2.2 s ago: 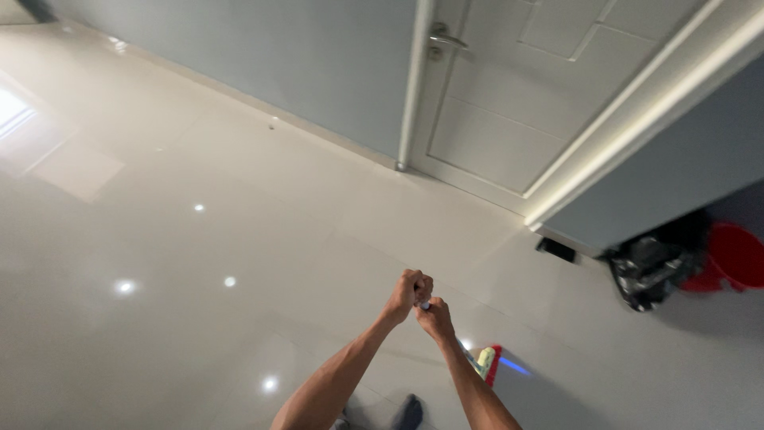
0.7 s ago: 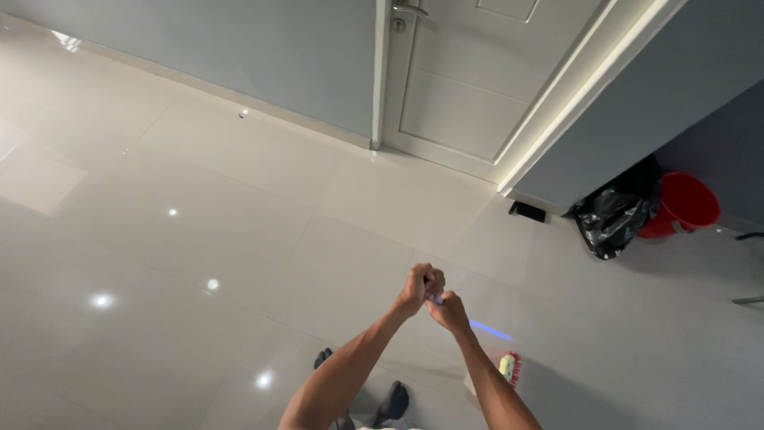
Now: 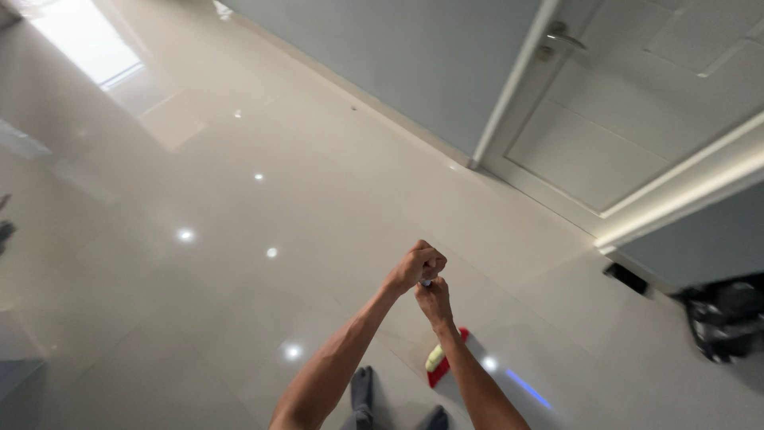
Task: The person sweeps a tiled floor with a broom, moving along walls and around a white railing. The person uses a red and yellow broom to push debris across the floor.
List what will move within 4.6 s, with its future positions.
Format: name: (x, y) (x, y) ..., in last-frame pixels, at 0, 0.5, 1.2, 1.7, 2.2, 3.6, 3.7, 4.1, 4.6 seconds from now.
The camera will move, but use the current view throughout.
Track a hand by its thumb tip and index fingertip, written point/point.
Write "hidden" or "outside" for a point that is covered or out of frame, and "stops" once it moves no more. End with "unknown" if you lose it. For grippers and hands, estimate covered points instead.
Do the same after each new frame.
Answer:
red and yellow broom: (438, 356) (314, 197) outside outside (285, 293) (353, 404) (323, 365) (242, 280) outside
left hand: (433, 260)/(415, 262) (338, 194)/(325, 199) (443, 303)/(430, 307) (438, 325)/(426, 334) (305, 252)/(291, 248) (334, 304)/(320, 314) (309, 287)/(295, 293) (271, 271)/(264, 276) (345, 348)/(330, 354)
right hand: (416, 280)/(420, 290) (324, 207)/(333, 210) (436, 325)/(441, 340) (422, 341)/(431, 358) (300, 258)/(307, 257) (341, 317)/(344, 323) (314, 302)/(318, 299) (269, 274)/(280, 269) (356, 349)/(359, 349)

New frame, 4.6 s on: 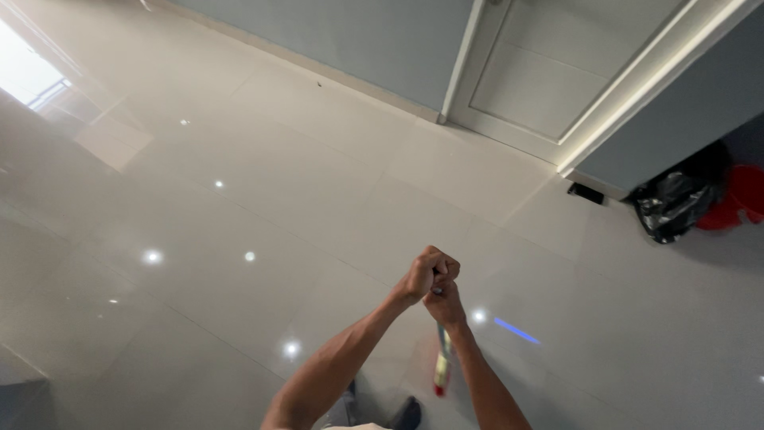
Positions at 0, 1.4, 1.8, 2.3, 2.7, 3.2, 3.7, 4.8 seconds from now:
red and yellow broom: (443, 362) (236, 256) (386, 388) outside (348, 361) (247, 299) outside (157, 381)
left hand: (442, 268)/(428, 277) (302, 232)/(291, 239) (383, 298)/(370, 305) (414, 353)/(402, 362) (295, 310)/(281, 317) (264, 314)/(253, 316) (376, 386)/(363, 394) (167, 332)/(148, 333)
right hand: (424, 291)/(427, 291) (275, 243)/(285, 245) (382, 303)/(383, 306) (417, 361)/(420, 368) (314, 322)/(318, 327) (257, 300)/(271, 303) (386, 377)/(390, 385) (186, 325)/(194, 316)

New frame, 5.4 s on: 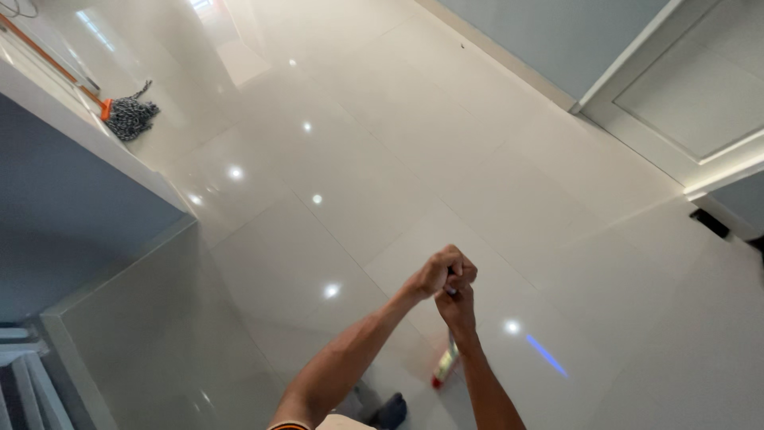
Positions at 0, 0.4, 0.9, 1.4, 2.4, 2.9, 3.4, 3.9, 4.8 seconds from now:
red and yellow broom: (446, 361) (527, 422) (399, 347) (325, 313) outside (372, 360) (316, 285) outside (320, 418)
left hand: (457, 269)/(443, 274) (490, 313)/(477, 319) (389, 260)/(374, 265) (359, 276)/(343, 278) (507, 395)/(493, 399) (393, 293)/(377, 292) (354, 278)/(336, 283) (406, 373)/(390, 377) (330, 364)/(307, 367)
right hand: (440, 287)/(443, 287) (467, 325)/(472, 338) (384, 280)/(388, 287) (340, 271)/(351, 272) (479, 392)/(483, 404) (378, 296)/(384, 295) (344, 268)/(347, 270) (402, 374)/(407, 385) (332, 343)/(337, 338)

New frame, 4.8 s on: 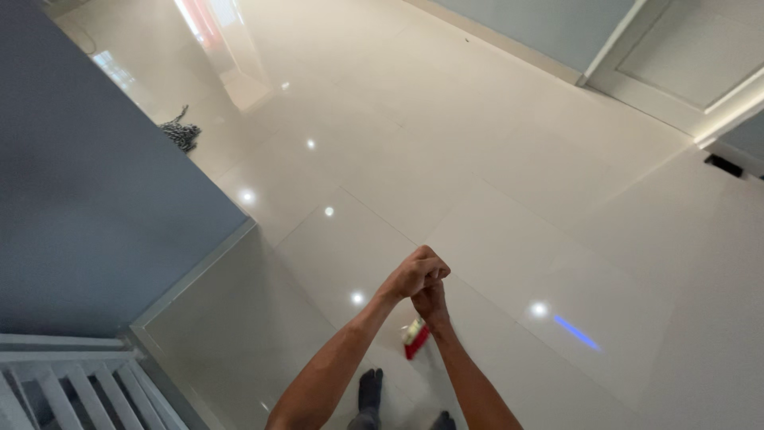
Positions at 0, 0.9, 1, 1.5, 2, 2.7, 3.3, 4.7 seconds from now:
red and yellow broom: (415, 334) (520, 417) (558, 411) (502, 419) (444, 324) (375, 212) (298, 222) (336, 230)
left hand: (437, 271)/(416, 275) (500, 286)/(486, 297) (513, 303)/(499, 318) (500, 312)/(486, 319) (414, 213)/(398, 217) (386, 120)/(399, 113) (361, 180)/(357, 164) (302, 206)/(298, 214)
right hand: (410, 280)/(414, 276) (476, 308)/(481, 315) (486, 326)/(493, 335) (472, 329)/(478, 344) (382, 226)/(389, 218) (397, 141)/(402, 153) (348, 110)/(358, 138) (228, 152)/(250, 150)

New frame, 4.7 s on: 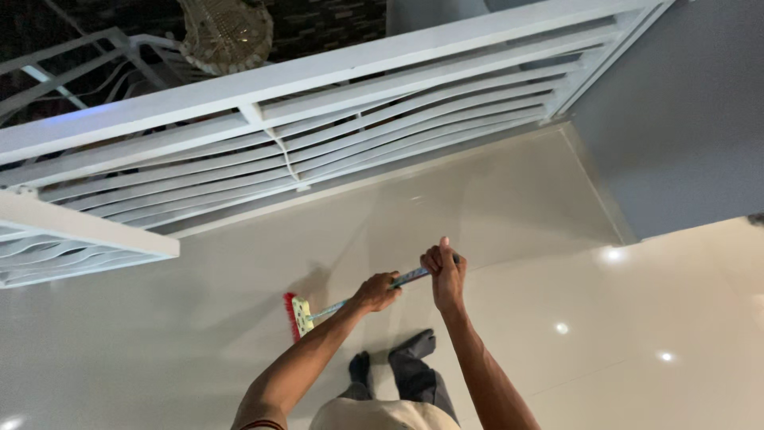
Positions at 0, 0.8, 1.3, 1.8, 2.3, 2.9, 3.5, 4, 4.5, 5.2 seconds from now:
red and yellow broom: (322, 314) (377, 354) (497, 381) (368, 258) (362, 251) (571, 350) (394, 252) (409, 241) (593, 365) (571, 286)
left hand: (399, 291)/(397, 283) (485, 351)/(474, 348) (605, 384)/(597, 384) (455, 267)/(449, 268) (436, 256)/(429, 257) (649, 341)/(641, 343) (463, 252)/(458, 249) (479, 259)/(476, 257) (695, 383)/(675, 377) (654, 303)/(636, 302)
right hand: (447, 239)/(446, 265) (518, 317)/(510, 337) (662, 367)/(660, 399) (495, 253)/(487, 265) (465, 239)/(457, 257) (718, 319)/(712, 350) (506, 228)/(496, 246) (527, 238)/(515, 257) outside (740, 278)/(720, 303)

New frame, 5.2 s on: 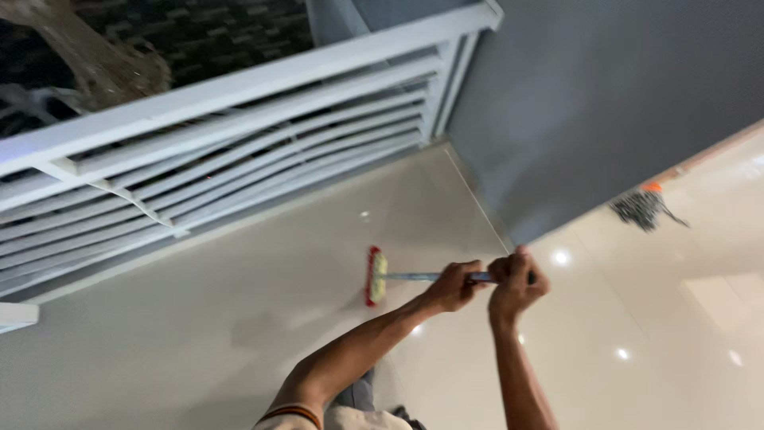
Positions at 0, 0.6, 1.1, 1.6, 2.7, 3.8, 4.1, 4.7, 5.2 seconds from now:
red and yellow broom: (401, 276) (363, 219) (481, 266) (460, 242) (478, 249) (412, 167) (459, 200) (498, 194) (437, 150)
left hand: (486, 283)/(475, 283) (425, 239)/(421, 236) (552, 274)/(543, 272) (539, 253)/(531, 251) (544, 263)/(542, 260) (466, 206)/(456, 204) (525, 235)/(517, 234) (568, 226)/(552, 227) (485, 197)/(477, 194)
right hand: (523, 251)/(512, 277) (449, 213)/(442, 233) (593, 229)/(577, 258) (593, 207)/(583, 238) (591, 225)/(576, 249) (490, 187)/(480, 202) (583, 210)/(565, 227) (644, 172)/(629, 199) (506, 171)/(498, 181)

